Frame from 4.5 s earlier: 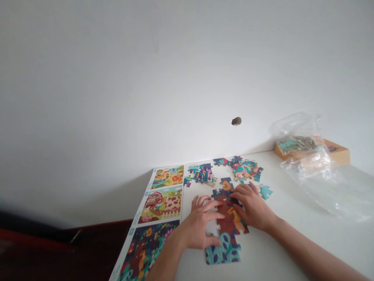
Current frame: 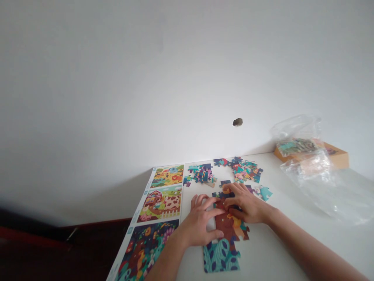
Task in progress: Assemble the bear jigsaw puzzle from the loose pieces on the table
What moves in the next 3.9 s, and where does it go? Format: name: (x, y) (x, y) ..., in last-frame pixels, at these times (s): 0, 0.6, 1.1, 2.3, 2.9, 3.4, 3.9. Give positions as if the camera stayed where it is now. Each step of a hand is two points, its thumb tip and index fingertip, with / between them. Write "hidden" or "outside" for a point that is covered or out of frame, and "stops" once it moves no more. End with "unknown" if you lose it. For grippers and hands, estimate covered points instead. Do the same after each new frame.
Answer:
left hand: (224, 240)/(226, 214) (200, 198)/(194, 188) (211, 208)/(212, 195) (216, 220)/(221, 204) (216, 219)/(220, 204) (212, 208)/(211, 188) (213, 206)/(214, 188)
right hand: (232, 212)/(225, 211) (234, 215)/(227, 210) (245, 185)/(240, 177) (241, 185)/(236, 176) (239, 187)/(233, 179) (240, 185)/(237, 178) (225, 218)/(216, 203)

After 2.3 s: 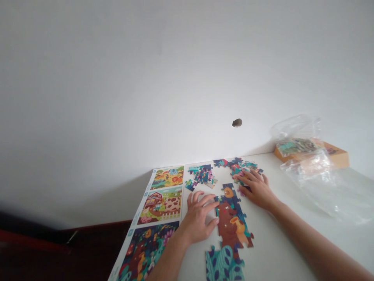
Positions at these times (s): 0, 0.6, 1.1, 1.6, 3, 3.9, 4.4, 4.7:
left hand: (217, 221)/(221, 205) (217, 220)/(221, 205) (213, 209)/(212, 189) (214, 207)/(215, 188) (193, 196)/(197, 190) (222, 225)/(226, 208) (221, 230)/(227, 212) (220, 229)/(226, 212)
right hand: (242, 186)/(236, 176) (239, 187)/(234, 180) (241, 186)/(237, 179) (225, 220)/(217, 204) (229, 217)/(220, 204) (247, 182)/(241, 176) (249, 187)/(244, 182) (243, 186)/(239, 178)

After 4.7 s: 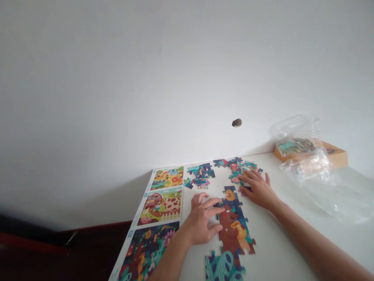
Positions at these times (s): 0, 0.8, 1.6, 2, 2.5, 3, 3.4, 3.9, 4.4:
orange patterned puzzle piece: hidden (254, 174) (257, 172) (253, 175) (259, 172) (250, 181) (251, 180) hidden hidden
right hand: (243, 186)/(239, 178) (253, 176)/(255, 171) (254, 172)/(257, 167) (250, 177)/(251, 169) (256, 172)/(258, 168) (246, 181)/(246, 175) (248, 179)/(247, 175) (243, 184)/(241, 180) (248, 182)/(244, 179)

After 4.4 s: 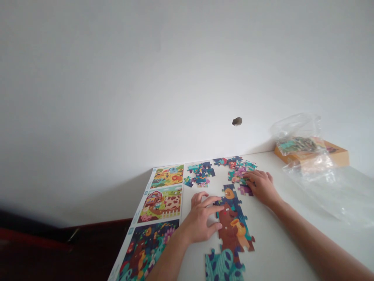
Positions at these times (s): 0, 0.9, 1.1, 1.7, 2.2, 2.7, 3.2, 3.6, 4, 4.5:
red and teal puzzle piece: (221, 162) (221, 162) (221, 162) (228, 164) (222, 178) (223, 177) (225, 176) (225, 176) (228, 176) (220, 200)
left hand: (219, 229)/(226, 210) (220, 230)/(227, 211) (220, 231)/(227, 212) (222, 229)/(227, 213) (208, 201)/(206, 185) (213, 208)/(215, 193) (211, 206)/(215, 193) (217, 217)/(224, 203) (217, 217)/(223, 203) (211, 201)/(214, 198)
right hand: (248, 180)/(244, 178) (240, 187)/(233, 179) (240, 184)/(237, 181) (230, 170)/(229, 166) (222, 181)/(219, 178) (227, 175)/(226, 168) (224, 180)/(221, 173) (225, 181)/(222, 169) (227, 175)/(226, 176) (223, 209)/(224, 205)

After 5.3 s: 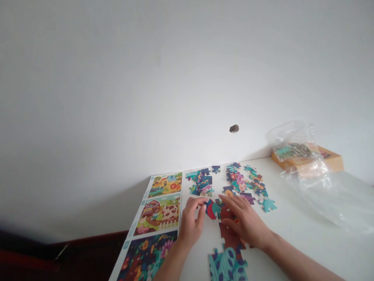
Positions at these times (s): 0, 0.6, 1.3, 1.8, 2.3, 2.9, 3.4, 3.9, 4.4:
red and teal puzzle piece: (213, 209) (217, 210) (217, 210) (217, 210) (217, 210) (215, 239) (216, 244) stops
left hand: (205, 205)/(208, 200) (214, 218)/(215, 198) (213, 218)/(214, 201) (213, 218)/(213, 202) (213, 218)/(213, 204) (212, 229)/(214, 227) (214, 233)/(215, 232) (219, 244)/(217, 232) (219, 246)/(219, 234)
right hand: (226, 220)/(219, 197) (224, 218)/(222, 211) (225, 216)/(223, 208) (225, 217)/(223, 210) (225, 217)/(223, 210) (224, 243)/(226, 238) (227, 226)/(224, 227) (227, 227)/(223, 226) (228, 233)/(228, 240)

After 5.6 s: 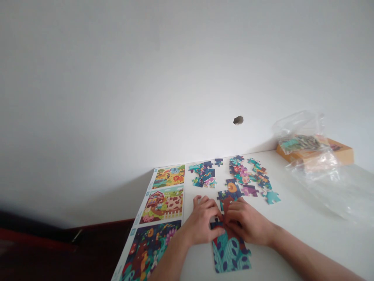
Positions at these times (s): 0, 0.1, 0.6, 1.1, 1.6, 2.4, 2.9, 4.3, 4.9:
left hand: (223, 234)/(221, 223) (224, 235)/(221, 223) (217, 225)/(219, 223) (214, 223)/(218, 221) (214, 223)/(217, 221) (215, 223)/(218, 221) (215, 224)/(219, 224) (218, 223)/(217, 221) (224, 236)/(227, 206)
right hand: (229, 224)/(231, 230) (230, 224)/(231, 230) (233, 235)/(233, 240) (234, 234)/(234, 239) (234, 234)/(234, 239) (235, 233)/(234, 239) (232, 231)/(230, 236) (232, 221)/(225, 215) (233, 205)/(226, 204)

